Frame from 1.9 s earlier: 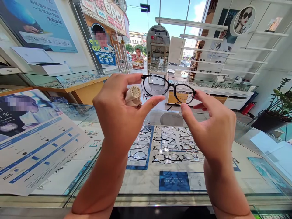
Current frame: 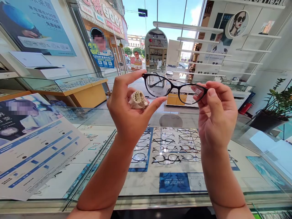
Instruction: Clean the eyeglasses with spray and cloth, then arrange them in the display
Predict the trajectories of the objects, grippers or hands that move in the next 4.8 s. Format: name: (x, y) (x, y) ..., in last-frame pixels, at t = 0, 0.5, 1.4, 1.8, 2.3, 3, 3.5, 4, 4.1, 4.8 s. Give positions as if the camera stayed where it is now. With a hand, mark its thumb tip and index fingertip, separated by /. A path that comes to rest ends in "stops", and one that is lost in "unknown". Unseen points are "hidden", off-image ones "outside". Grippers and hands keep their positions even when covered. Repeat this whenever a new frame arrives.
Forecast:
black round-frame eyeglasses: (175, 89) (174, 89) (172, 91) (179, 83) (180, 90) (155, 109) hidden hidden hidden hidden
beige cleaning cloth: (138, 100) (138, 100) (137, 100) (156, 115) (161, 120) (121, 118) (105, 117) (119, 128) (141, 131) (168, 217)
left hand: (164, 98)/(143, 73) (170, 100)/(145, 74) (169, 97)/(139, 84) (161, 82)/(169, 90) (173, 91)/(180, 105) (140, 120)/(116, 131) (128, 114)/(98, 130) (134, 105)/(137, 124) (146, 104)/(151, 120) (144, 192)/(160, 185)
right hand: (209, 93)/(201, 77) (209, 92)/(204, 85) (207, 92)/(201, 87) (185, 101)/(182, 93) (180, 106)/(179, 105) (154, 114)/(156, 115) unknown

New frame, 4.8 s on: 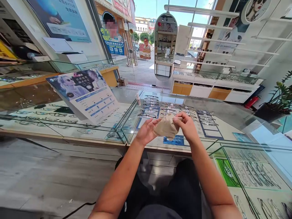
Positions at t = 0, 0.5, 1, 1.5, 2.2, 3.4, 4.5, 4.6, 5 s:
beige cleaning cloth: (167, 127) (163, 146) (158, 156) (159, 163) (159, 162) (157, 151) (122, 118) stops
left hand: (155, 117)/(163, 120) (163, 134)/(160, 135) (164, 141)/(161, 139) (166, 141)/(162, 144) (164, 141)/(164, 140) (153, 133)/(153, 135) (116, 110)/(115, 109) (118, 111)/(115, 111) (125, 117)/(125, 112)
right hand: (173, 119)/(175, 120) (169, 136)/(173, 131) (164, 143)/(165, 140) (163, 144)/(166, 147) (163, 142)/(167, 144) (166, 141)/(170, 145) (136, 111)/(138, 110) (142, 120)/(143, 119) (166, 150)/(167, 151)

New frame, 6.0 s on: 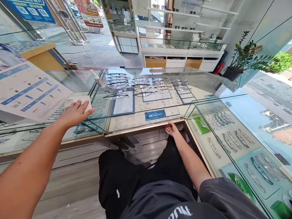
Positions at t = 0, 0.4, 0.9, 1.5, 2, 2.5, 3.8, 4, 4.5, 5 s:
wide display counter drawer: (146, 128) (145, 136) (152, 140) stops
bunch of thin-framed eyeglasses: (181, 85) (181, 85) (181, 85) (181, 85) (184, 86) (185, 84) (188, 96) stops
left hand: (93, 106)/(87, 102) (93, 106)/(86, 101) (130, 92)/(124, 82) (176, 90)/(175, 89) (181, 88)/(179, 89) (180, 87)/(179, 90) (187, 98)/(186, 100) stops
right hand: (169, 122)/(168, 124) (166, 144)/(167, 143) (183, 73)/(184, 73) (206, 95)/(208, 93) stops

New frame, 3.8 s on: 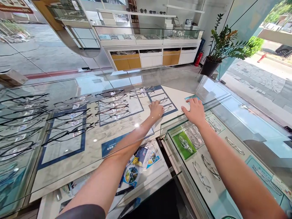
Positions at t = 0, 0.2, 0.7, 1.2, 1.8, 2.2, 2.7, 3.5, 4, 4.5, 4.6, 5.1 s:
bunch of thin-framed eyeglasses with tags: (141, 92) (141, 92) (141, 92) (141, 92) (141, 92) (141, 92) (141, 92) (141, 92) (142, 93) (143, 91) (143, 91) (154, 98)
left hand: (163, 109)/(163, 111) (165, 108)/(165, 110) (167, 108)/(166, 110) (167, 108)/(165, 110) (163, 105)/(163, 102) (162, 106)/(164, 101) (164, 103)/(164, 101) (151, 153)/(143, 162) (143, 94)/(136, 102) (144, 96)/(140, 96) (144, 96)/(139, 97) (149, 102)/(151, 104)

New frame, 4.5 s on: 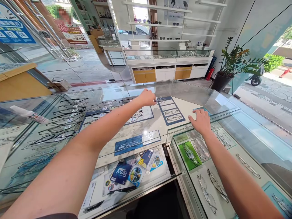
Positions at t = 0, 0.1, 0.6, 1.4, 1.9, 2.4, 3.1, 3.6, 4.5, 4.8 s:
bunch of thin-framed eyeglasses with tags: (155, 100) (156, 100) (164, 107) (153, 127) (165, 106) stops
left hand: (156, 104)/(152, 104) (155, 104)/(152, 105) (159, 109)/(161, 111) (150, 130)/(154, 127) (162, 108)/(165, 106) (164, 108)/(166, 105) (167, 105)/(167, 108) (168, 105)/(168, 106) (160, 104)/(160, 105) (160, 104)/(160, 105)

